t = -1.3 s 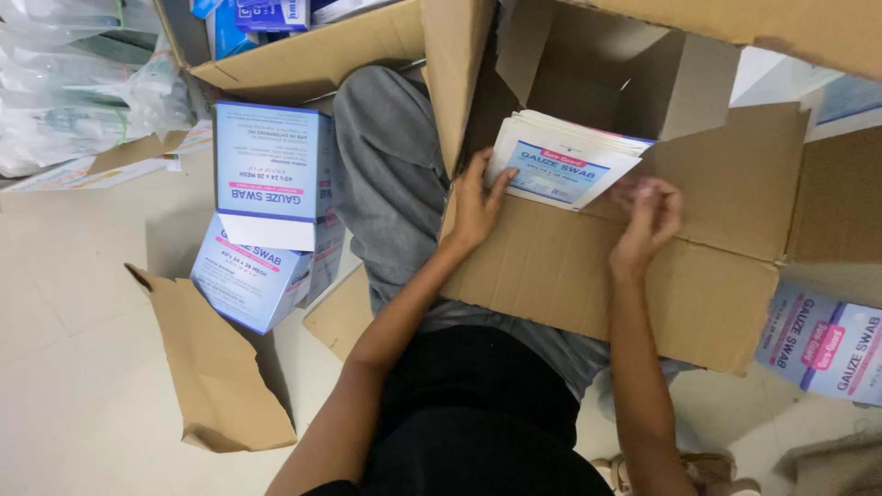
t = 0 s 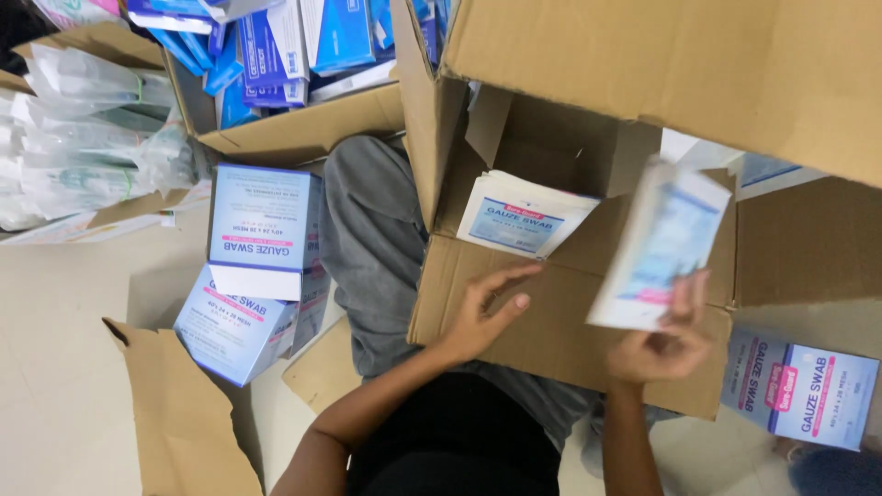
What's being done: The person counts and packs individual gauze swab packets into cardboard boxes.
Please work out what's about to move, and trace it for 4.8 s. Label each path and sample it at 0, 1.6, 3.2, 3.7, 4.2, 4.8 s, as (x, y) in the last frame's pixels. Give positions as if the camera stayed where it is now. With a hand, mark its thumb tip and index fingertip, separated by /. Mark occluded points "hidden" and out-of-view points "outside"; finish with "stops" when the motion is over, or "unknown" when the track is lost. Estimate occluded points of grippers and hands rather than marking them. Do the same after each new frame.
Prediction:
gauze swab packet: (661, 245) (568, 224) (429, 285) (495, 291) (536, 234) (528, 215)
left hand: (527, 299)/(536, 270) (505, 279)/(499, 239) (475, 173)/(501, 170) (504, 175)/(522, 148) (500, 183)/(502, 171) (498, 210)/(463, 167)
right hand: (667, 301)/(666, 311) (562, 279)/(599, 274) unknown

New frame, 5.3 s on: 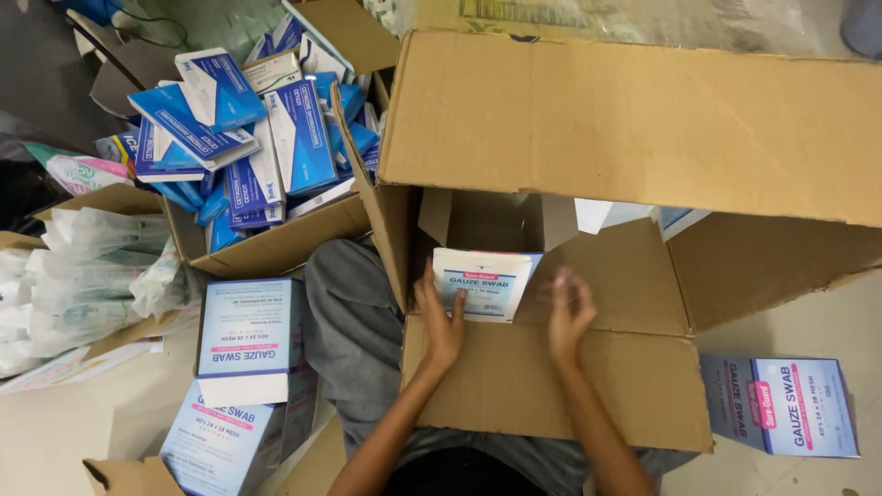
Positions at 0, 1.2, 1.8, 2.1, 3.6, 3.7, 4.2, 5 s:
stack of gauze swab packets: (482, 282) (503, 300) stops
gauze swab packet: (481, 288) (504, 305) stops
gauze swab packet: hidden (605, 304) (532, 311) (534, 331) (563, 373) (557, 357) (533, 353) (545, 350)
left hand: (461, 291)/(429, 259) (534, 343)/(555, 333) (501, 336)/(503, 322) (502, 365)/(491, 339) (539, 421)/(535, 364) (534, 416)/(533, 378) (498, 368)/(505, 361) (539, 409)/(534, 371)
right hand: (560, 280)/(559, 269) (618, 353)/(625, 366) (566, 392)/(570, 363) (582, 353)/(584, 335) (567, 396)/(571, 381) (548, 406)/(551, 375) (582, 377)/(599, 349) (554, 407)/(557, 395)

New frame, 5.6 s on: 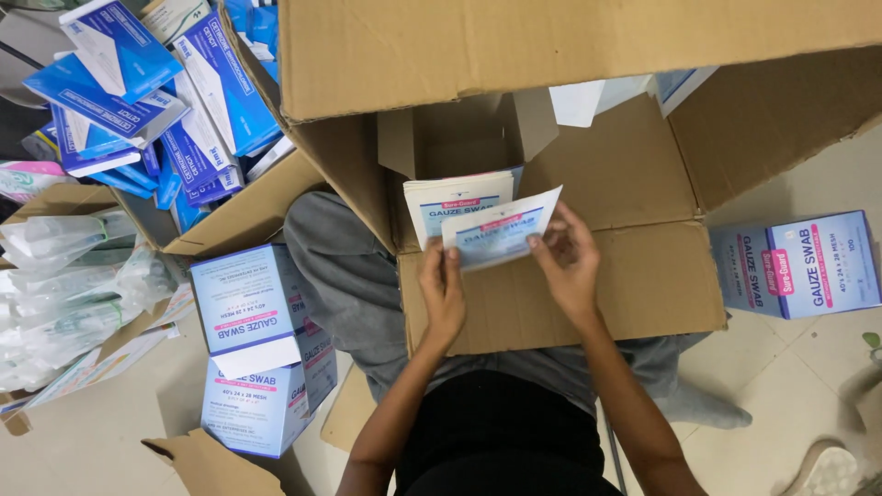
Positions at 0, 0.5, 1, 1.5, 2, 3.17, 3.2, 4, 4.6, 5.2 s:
gauze swab packet: (502, 230) (464, 201) (463, 197) (453, 218) stops
gauze swab packet: hidden hidden hidden hidden hidden (521, 197) (520, 199) (549, 259) (566, 285) (564, 275)
left hand: (452, 250)/(460, 248) (444, 225)/(396, 205) (446, 223)/(403, 202) (456, 231)/(402, 206) (462, 273)/(422, 241) (509, 247)/(508, 229) (509, 248)/(508, 230) (495, 274)/(496, 265) (496, 281)/(498, 281) (522, 323)/(521, 322)
right hand: (529, 242)/(564, 199) (496, 215)/(521, 175) (501, 217)/(527, 174) (573, 96)/(611, 84) (588, 106)/(603, 111) (586, 274)/(614, 245) (582, 276)/(611, 242) (601, 223)/(635, 168) (601, 280)/(610, 268) (608, 252)/(616, 262)

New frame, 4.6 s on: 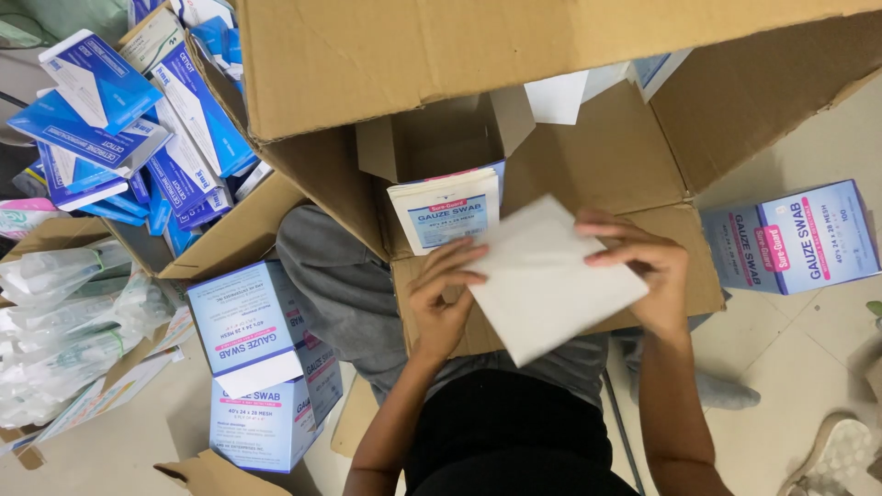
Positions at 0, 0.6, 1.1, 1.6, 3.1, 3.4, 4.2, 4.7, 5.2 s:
stack of gauze swab packets: (445, 211) (445, 211) (445, 211) (437, 195) (528, 255) (514, 265) (543, 255) (506, 265) (530, 250)
gauze swab packet: (551, 278) (550, 268) (515, 230) (469, 213) (545, 253) (529, 262) (558, 255) (521, 265) (544, 247)
left hand: (483, 279)/(484, 279) (511, 319)/(509, 319) (461, 262)/(454, 255) (417, 238)/(388, 218) (430, 262)/(407, 234) (434, 267)/(435, 252) (424, 269)/(426, 258) (459, 264)/(476, 273) (439, 261)/(437, 264)
right hand: (586, 272)/(594, 259) (592, 243)/(601, 253) (561, 221)/(564, 204) (513, 203)/(516, 192) (565, 246)/(562, 231) (548, 251)/(541, 236) (578, 247)/(571, 237) (542, 255)/(536, 244) (564, 245)/(555, 235)

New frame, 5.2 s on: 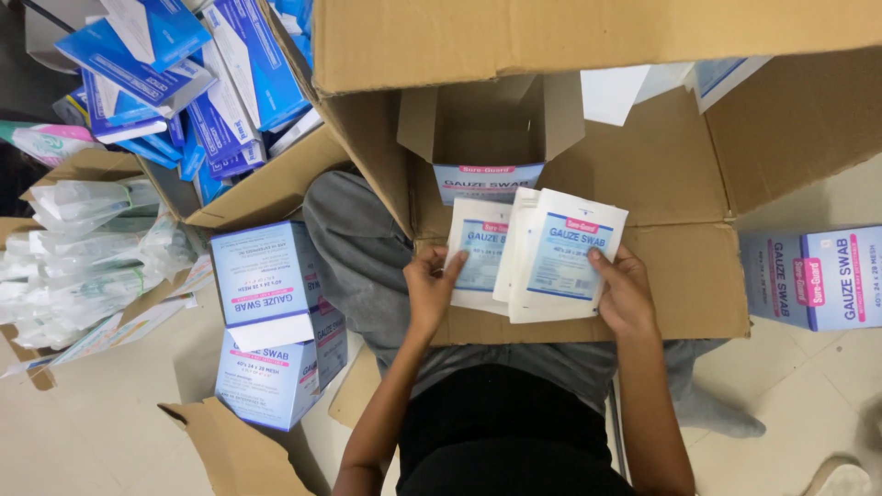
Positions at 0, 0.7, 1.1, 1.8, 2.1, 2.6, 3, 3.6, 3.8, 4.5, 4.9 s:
stack of gauze swab packets: (561, 256) (540, 270) (570, 259) (561, 261) (577, 256) (550, 268) (553, 263) (561, 257) (545, 263) (580, 249) (572, 253)
gauze swab packet: (571, 255) (550, 270) (580, 259) (568, 259) (584, 253) (557, 267) (563, 262) (570, 256) (553, 262) (586, 248) (579, 253)
left hand: (464, 255)/(461, 258) (492, 263)/(497, 262) (470, 258)/(457, 254) (465, 258)/(472, 262) (463, 261)/(449, 272) (496, 267)/(513, 268) (487, 259)/(489, 266) (484, 254)/(470, 234) (495, 266)/(505, 265) (473, 250)/(464, 257) (485, 253)/(477, 242)
right hand: (592, 255)/(584, 244) (572, 263)/(567, 250) (603, 255)/(596, 243) (593, 258)/(587, 245) (606, 252)/(598, 239) (580, 264)/(572, 253) (585, 262)/(578, 251) (593, 256)/(587, 244) (575, 259)/(569, 248) (607, 249)/(603, 239) (603, 251)/(597, 239)

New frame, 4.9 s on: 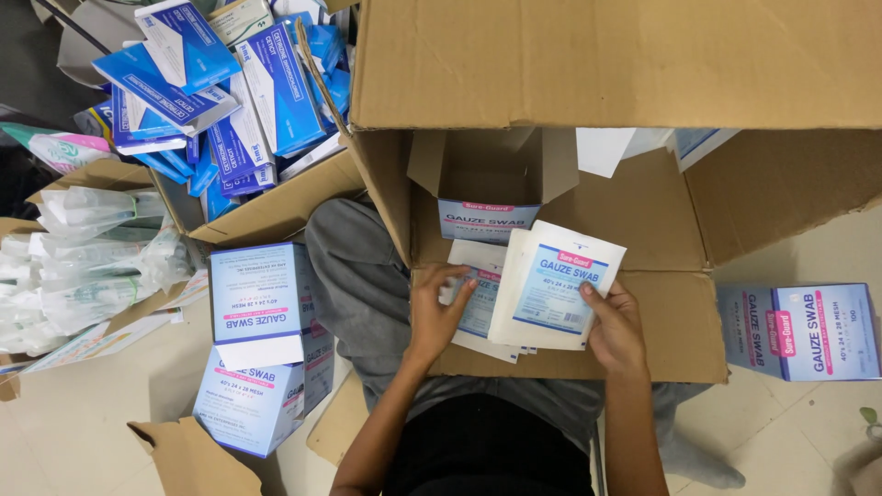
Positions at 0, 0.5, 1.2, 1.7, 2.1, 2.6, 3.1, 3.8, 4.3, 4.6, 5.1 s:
stack of gauze swab packets: (557, 287) (539, 289) (557, 288) (574, 286) (565, 296) (500, 300) (494, 295) (502, 290) (506, 285) (503, 278) (497, 232)
gauze swab packet: (564, 287) (549, 289) (564, 288) (576, 286) (566, 296) (504, 298) (493, 284) hidden hidden hidden hidden
left hand: (475, 281)/(468, 271) (484, 283)/(474, 293) (478, 283)/(479, 277) (465, 287)/(464, 288) (479, 290)/(473, 272) (470, 295)/(458, 267) (484, 298)/(463, 267) (481, 302)/(455, 253) (500, 303)/(448, 253) (486, 296)/(457, 261) (474, 240)/(445, 218)
right hand: (586, 286)/(580, 275) (573, 289)/(568, 278) (586, 287)/(582, 275) (597, 290)/(593, 277) (585, 297)/(585, 285) (510, 310)/(546, 272) (518, 301)/(540, 268) (523, 303)/(552, 254) (515, 296)/(551, 258) (512, 292)/(541, 263) (508, 247)/(527, 231)

